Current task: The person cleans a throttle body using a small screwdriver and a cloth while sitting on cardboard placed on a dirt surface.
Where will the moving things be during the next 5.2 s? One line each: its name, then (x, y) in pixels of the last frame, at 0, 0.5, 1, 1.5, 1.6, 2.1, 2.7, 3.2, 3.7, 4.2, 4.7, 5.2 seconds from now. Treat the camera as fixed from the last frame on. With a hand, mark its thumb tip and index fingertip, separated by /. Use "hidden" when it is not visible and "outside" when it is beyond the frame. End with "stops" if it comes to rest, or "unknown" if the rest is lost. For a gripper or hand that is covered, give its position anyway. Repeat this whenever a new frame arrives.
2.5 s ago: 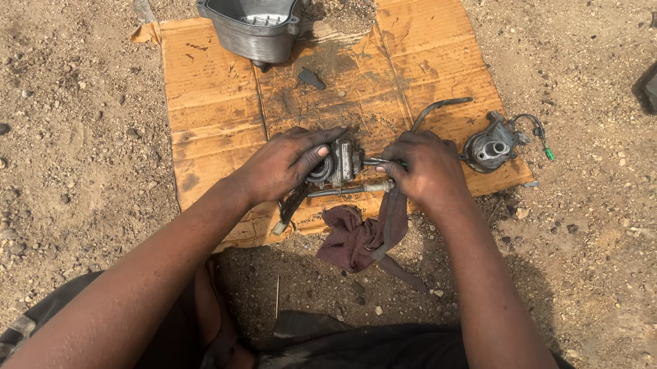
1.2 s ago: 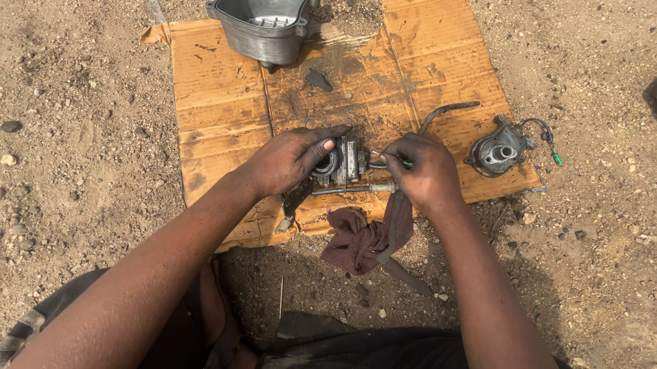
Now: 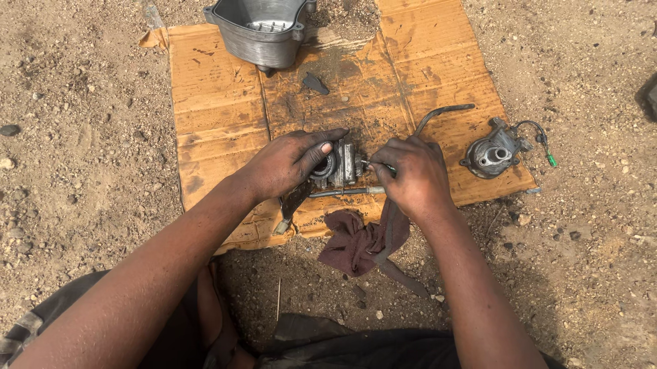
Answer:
small screwdriver: (384, 166) (381, 166) (380, 166) (379, 170) (379, 169) (375, 170) (375, 166) (376, 175) stops

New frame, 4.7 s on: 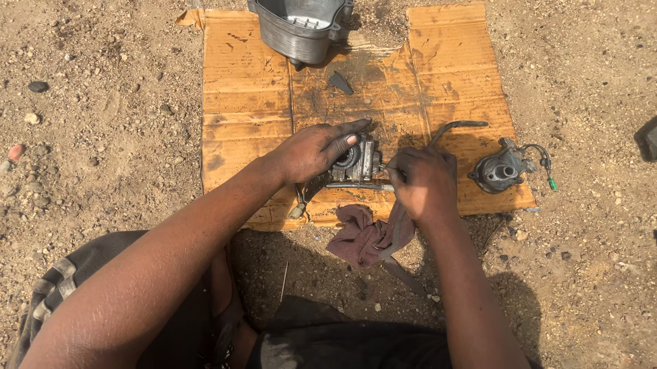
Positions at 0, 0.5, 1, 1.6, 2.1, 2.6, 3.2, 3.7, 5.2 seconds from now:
right hand: (388, 172)/(391, 173) (389, 173)/(392, 170) (386, 174)/(388, 172) (388, 174)/(391, 173) (388, 172)/(390, 172) (393, 172)/(395, 173) (389, 175)/(394, 174) (388, 173)/(391, 177) (418, 231)/(419, 226)

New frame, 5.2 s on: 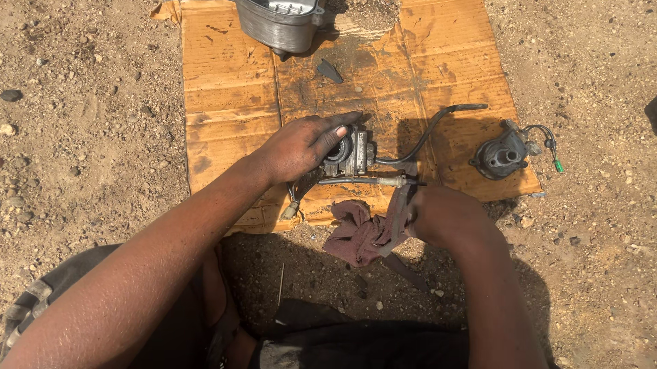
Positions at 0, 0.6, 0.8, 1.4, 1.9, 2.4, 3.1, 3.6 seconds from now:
small screwdriver: hidden (397, 207) (373, 218) (391, 185) (408, 156) (391, 158) (387, 162) (383, 162)
right hand: (416, 224)/(417, 219) (392, 220)/(394, 207) (366, 228)/(364, 219) (381, 224)/(375, 218) (405, 167)/(400, 151) (394, 164)/(389, 153) (390, 165)/(385, 158) (390, 164)/(385, 158)

